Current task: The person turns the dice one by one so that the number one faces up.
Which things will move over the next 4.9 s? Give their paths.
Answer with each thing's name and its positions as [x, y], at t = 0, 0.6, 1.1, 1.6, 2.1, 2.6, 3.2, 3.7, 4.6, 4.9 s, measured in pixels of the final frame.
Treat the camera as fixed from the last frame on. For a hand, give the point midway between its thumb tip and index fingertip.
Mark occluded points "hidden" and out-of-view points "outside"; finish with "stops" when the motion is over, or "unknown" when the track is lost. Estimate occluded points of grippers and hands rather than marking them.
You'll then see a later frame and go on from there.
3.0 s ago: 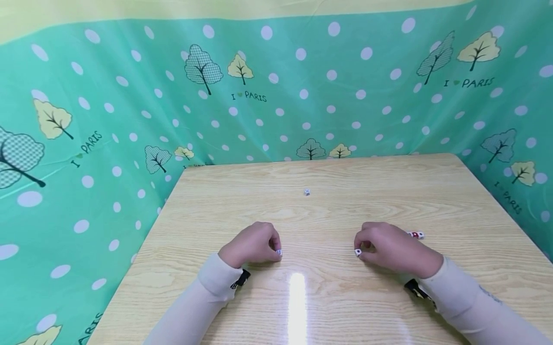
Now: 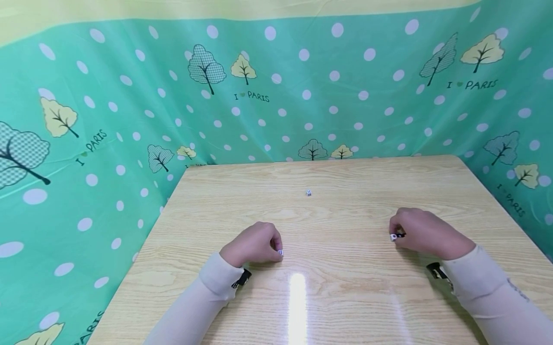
small white die: [308, 193] [308, 193] [308, 193] [308, 193] [308, 193] [310, 196] [331, 223] [345, 250] [349, 257] [347, 257]
right hand: [393, 242] [393, 242] [368, 234] [328, 209] [309, 193] [308, 198] [330, 228] [344, 256] [346, 263] [344, 263]

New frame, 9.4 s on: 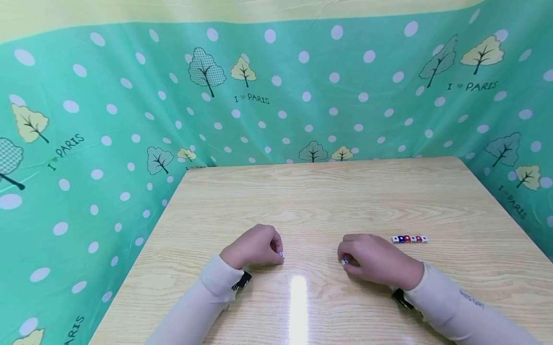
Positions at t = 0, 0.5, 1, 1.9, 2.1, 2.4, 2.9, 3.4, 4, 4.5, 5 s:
small white die: [344, 262] [342, 262] [344, 262] [343, 261] [344, 261] [342, 260] [342, 262] [342, 262] [352, 255] [368, 246] [376, 243]
right hand: [341, 266] [341, 268] [344, 266] [340, 267] [341, 266] [341, 266] [341, 267] [341, 268] [351, 260] [367, 251] [376, 248]

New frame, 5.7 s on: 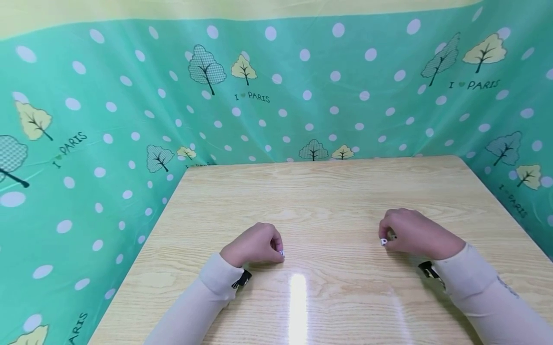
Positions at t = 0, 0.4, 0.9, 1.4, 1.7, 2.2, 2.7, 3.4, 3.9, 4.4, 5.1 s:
left hand: [276, 259] [277, 259] [277, 260] [277, 260] [277, 260] [277, 257] [280, 256] [284, 256] [283, 257] [285, 257] [289, 257]
right hand: [384, 247] [387, 245] [389, 244] [390, 243] [390, 244] [385, 237] [378, 239] [416, 241] [427, 244] stops

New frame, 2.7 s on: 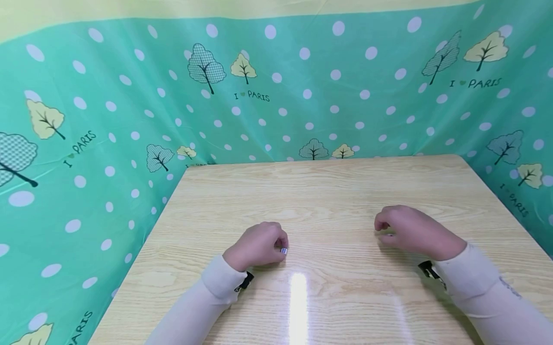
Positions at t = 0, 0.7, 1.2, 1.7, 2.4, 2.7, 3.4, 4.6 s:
small white die: [283, 250] [286, 250] [286, 251] [287, 251] [292, 254] stops
right hand: [378, 238] [416, 240] [427, 243] stops

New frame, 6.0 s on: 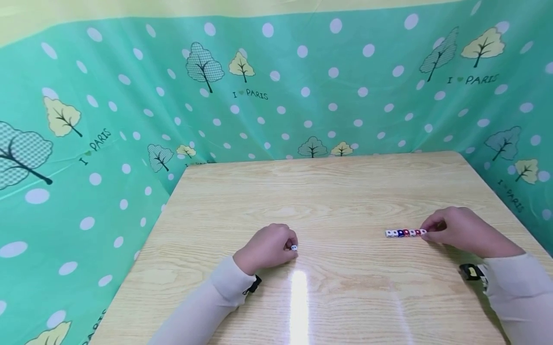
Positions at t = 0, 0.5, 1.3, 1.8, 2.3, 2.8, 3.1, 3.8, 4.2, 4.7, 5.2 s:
small white die: [294, 247] [295, 246] [294, 248] [294, 247] [309, 245] [325, 242] [333, 240] [349, 235] [360, 233] [371, 233] [379, 234]
left hand: [290, 254] [291, 251] [291, 253] [290, 252] [305, 251] [321, 247] [329, 244] [345, 241] [357, 238] [367, 238] [375, 239]

